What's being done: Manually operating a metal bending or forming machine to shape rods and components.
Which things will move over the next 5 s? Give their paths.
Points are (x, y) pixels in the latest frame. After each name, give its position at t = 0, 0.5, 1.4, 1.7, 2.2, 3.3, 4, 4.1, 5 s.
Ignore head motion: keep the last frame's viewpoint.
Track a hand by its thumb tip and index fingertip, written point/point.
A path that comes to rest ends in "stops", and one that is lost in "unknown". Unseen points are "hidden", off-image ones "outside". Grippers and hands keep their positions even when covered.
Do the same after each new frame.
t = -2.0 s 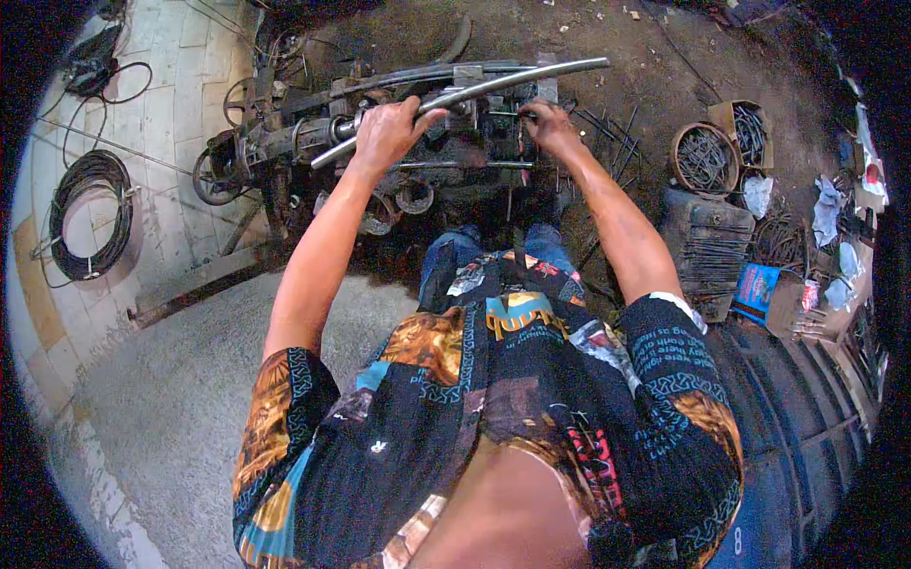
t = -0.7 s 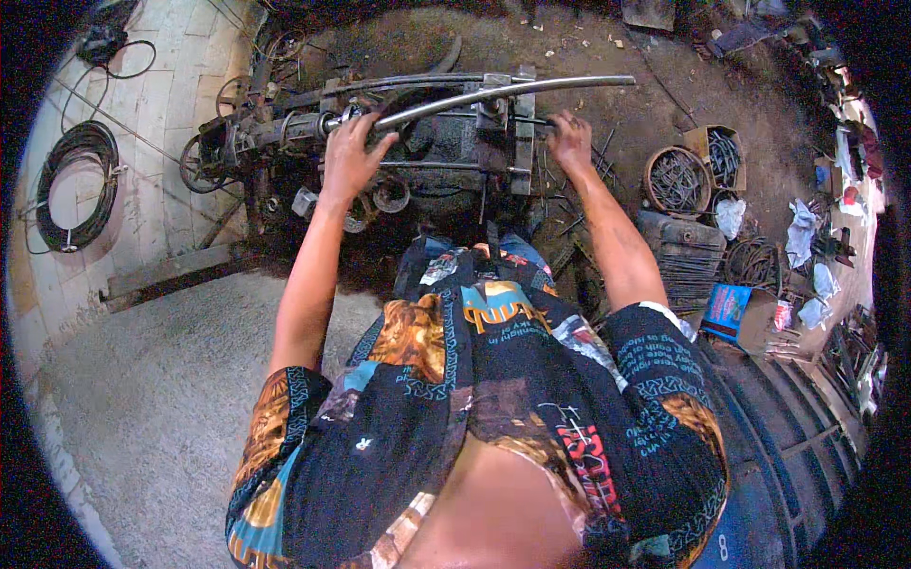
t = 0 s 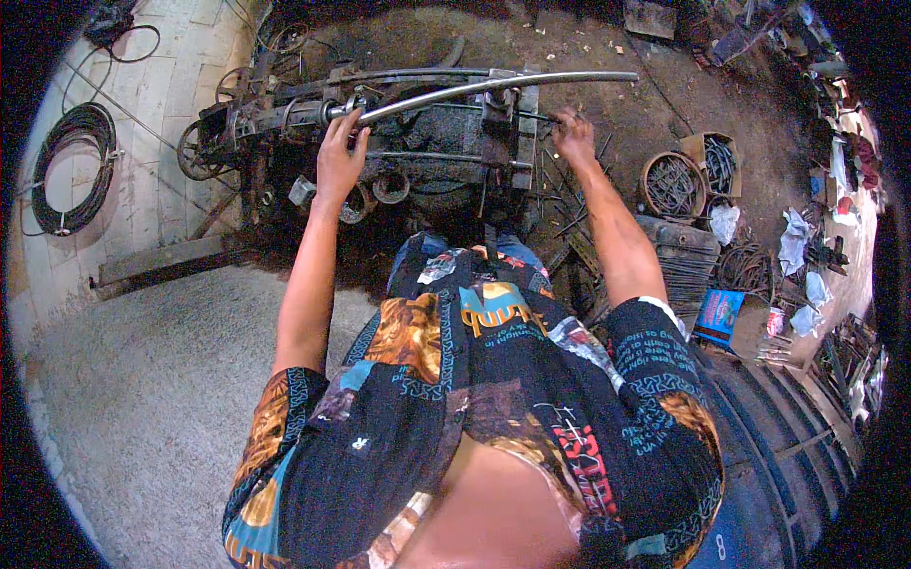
long steel handle bar: (491, 85) (498, 80) (542, 83) (523, 101) (520, 99) (521, 95) (494, 105) (503, 103) (520, 91)
short steel workpiece rod: (524, 114) (452, 103) stops
left hand: (365, 129)/(359, 110) (357, 168)/(337, 146) (362, 222)/(342, 208) (366, 227)/(346, 213) (366, 224)/(348, 211) (358, 184)/(332, 168) (401, 64)/(386, 71) (406, 59)/(390, 66) (425, 67)/(409, 68)
right hand: (556, 126)/(556, 111) (572, 70)/(576, 49) (427, 100)/(432, 82) (526, 75)/(530, 59) (472, 143)/(483, 117) (617, 97)/(620, 86) (583, 147)/(592, 137) (588, 145)/(599, 134) (611, 133)/(618, 120)

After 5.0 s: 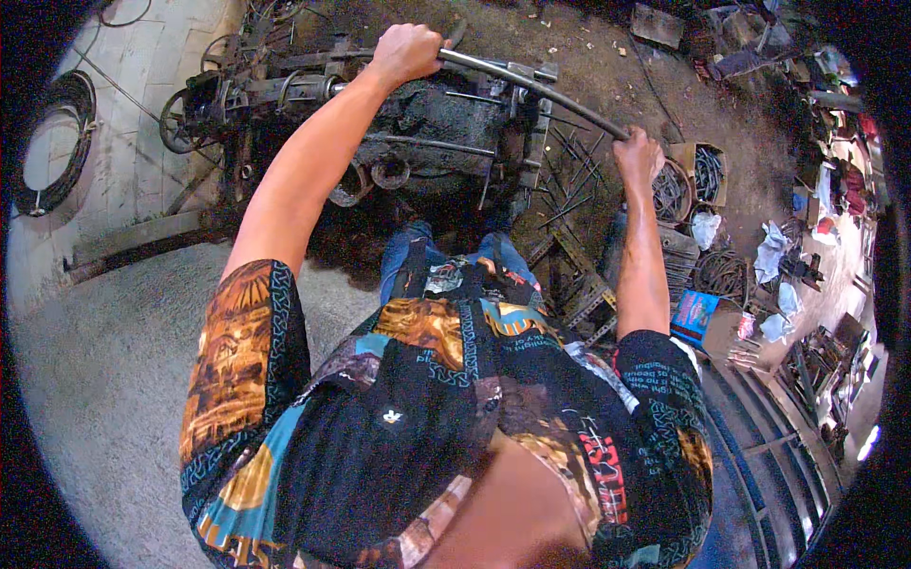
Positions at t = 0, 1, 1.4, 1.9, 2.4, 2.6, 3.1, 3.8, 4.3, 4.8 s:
long steel handle bar: (530, 84) (511, 85) (517, 87) (538, 83) (608, 95) stops
red-handled toothbrush: hidden hidden hidden hidden hidden hidden (568, 196) (551, 173) (536, 116) (527, 115)
left hand: (444, 51)/(425, 49) (421, 48)/(400, 54) (437, 52)/(418, 55) (437, 62)/(441, 30) (360, 195)/(344, 169) (325, 253)/(309, 234) (326, 222)/(311, 206) (376, 199)/(366, 178) (346, 232)/(330, 217) (349, 229)/(333, 214)
right hand: (620, 142)/(628, 129) (559, 125)/(581, 114) (566, 124)/(581, 116) (584, 132)/(594, 118) (556, 193)/(563, 182) (558, 187)/(567, 181) (562, 211)/(565, 212) (546, 189)/(540, 189) (530, 131)/(534, 138) (529, 129)/(530, 139)

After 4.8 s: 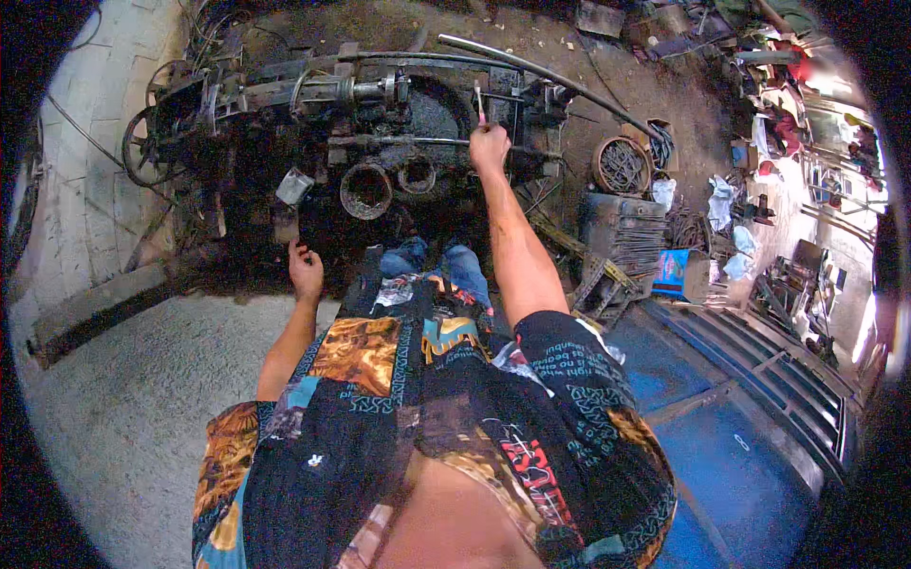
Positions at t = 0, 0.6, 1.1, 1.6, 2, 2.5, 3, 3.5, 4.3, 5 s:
red-handled toothbrush: (480, 108) (487, 119) (490, 122) (493, 127) (495, 115) (499, 113) (499, 116) (491, 133) (480, 101) (490, 146)
right hand: (484, 122)/(484, 131) (487, 138)/(488, 148) (492, 139)/(492, 148) (490, 144)/(489, 153) (499, 128)/(494, 139) (498, 129)/(499, 138) (500, 130)/(501, 139) (490, 141)/(484, 141) (480, 120)/(480, 119) (491, 153)/(488, 158)

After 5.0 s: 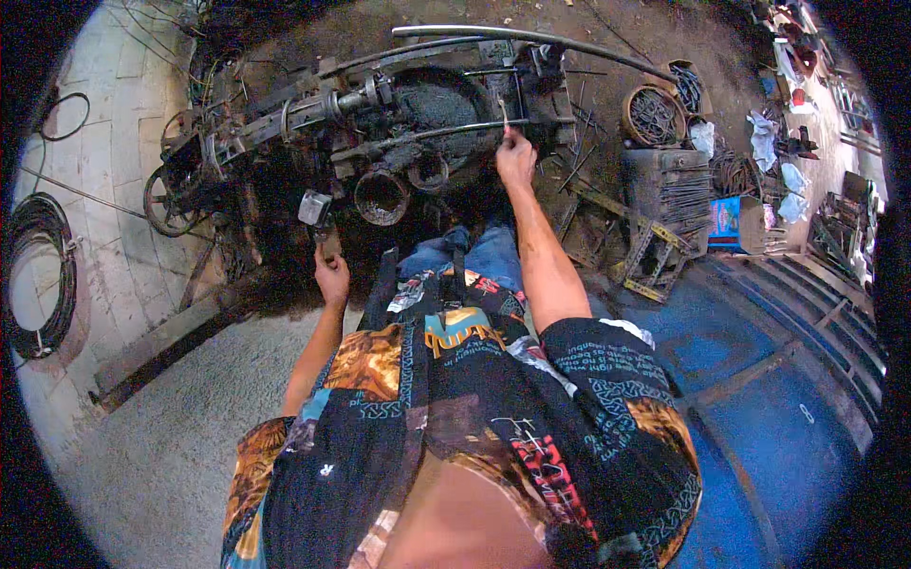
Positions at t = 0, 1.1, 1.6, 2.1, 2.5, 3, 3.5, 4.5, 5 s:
red-handled toothbrush: (505, 121) (467, 92) (506, 89) (507, 84) (513, 124) (549, 160) (544, 145) (540, 140) hidden
left hand: (336, 253)/(317, 241) (340, 252)/(323, 237) (340, 250)/(321, 239) (339, 247)/(319, 237) (339, 246)/(321, 235) (341, 244)/(322, 232) (334, 251)/(317, 238) (372, 262)/(350, 255) (374, 292)/(354, 289)
right hand: (508, 128)/(508, 134) (476, 115)/(475, 116) (510, 111)/(510, 115) (511, 105)/(512, 109) (517, 136)/(520, 138) (546, 181)/(551, 179) (537, 146)/(550, 145) (546, 142)/(549, 145) (520, 152)/(527, 153)

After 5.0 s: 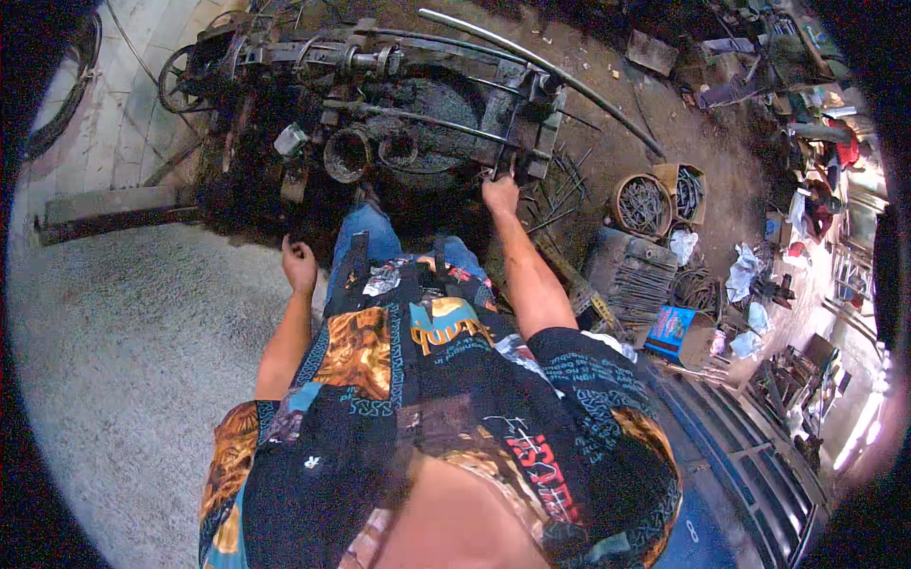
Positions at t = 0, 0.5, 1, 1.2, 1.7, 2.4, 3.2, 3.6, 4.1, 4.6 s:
thin dark metal rod tool: (505, 139) (492, 138) (438, 168) (409, 165) (304, 54) (196, 71) (171, 75) (199, 57) (194, 57) (193, 51)
spoked metal pulley wheel: (182, 80) (182, 80) (182, 80) (182, 80) (182, 80) (182, 80) (182, 80) (191, 71) (200, 69) (203, 69)
left hand: (305, 244)/(289, 233) (276, 255)/(262, 247) (252, 207)/(246, 199) (244, 187)/(238, 179) (246, 177)/(240, 167) (217, 142)/(211, 135) (192, 64)/(186, 60) (190, 65)/(188, 60) (199, 58)/(195, 60) (202, 53)/(199, 55)
right hand: (492, 174)/(499, 179) (486, 183)/(494, 183) (456, 211)/(462, 216) (440, 211)/(442, 215) (375, 113)/(385, 110) (265, 83)/(270, 68) (229, 71)/(244, 65) (255, 63)/(269, 55) (258, 61)/(267, 50) (251, 49)/(260, 43)

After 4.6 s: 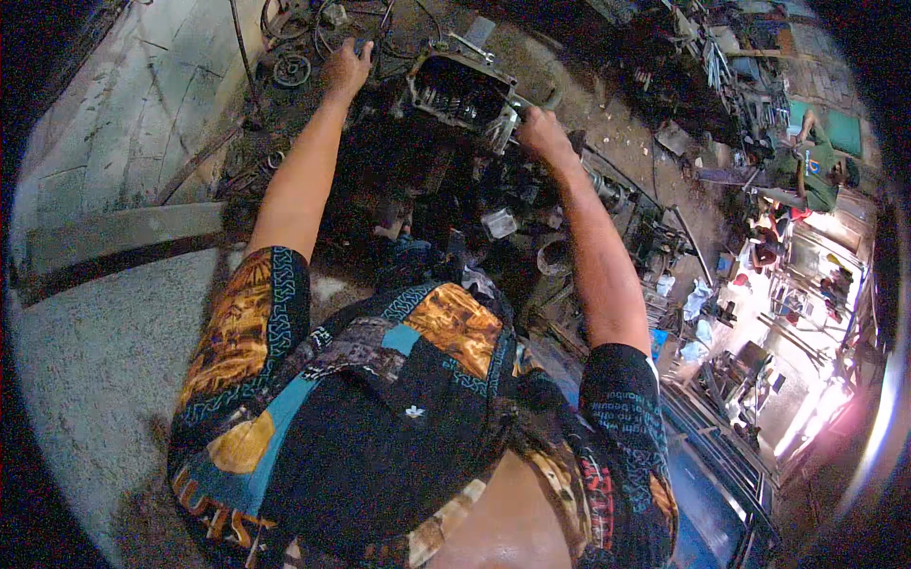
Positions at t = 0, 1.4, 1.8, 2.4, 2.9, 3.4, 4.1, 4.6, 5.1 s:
thin dark metal rod tool: (512, 107) (543, 141) (492, 157) (513, 162) (510, 182) (621, 235) (632, 283) (627, 261) (635, 241)
left hand: (368, 45)/(350, 41) (383, 46)/(361, 49) (377, 50)/(357, 54) (354, 78)/(336, 72) (346, 86)/(331, 63) (352, 86)/(331, 64) (448, 210)/(422, 195) (500, 257)/(489, 236) (490, 270)/(480, 249)
right hand: (522, 122)/(521, 114) (497, 121)/(500, 121) (477, 135)/(482, 136) (485, 135)/(487, 133) (482, 140)/(483, 135) (567, 197)/(558, 187) (609, 294)/(604, 292) (599, 270)/(599, 266) (601, 247)/(603, 248)

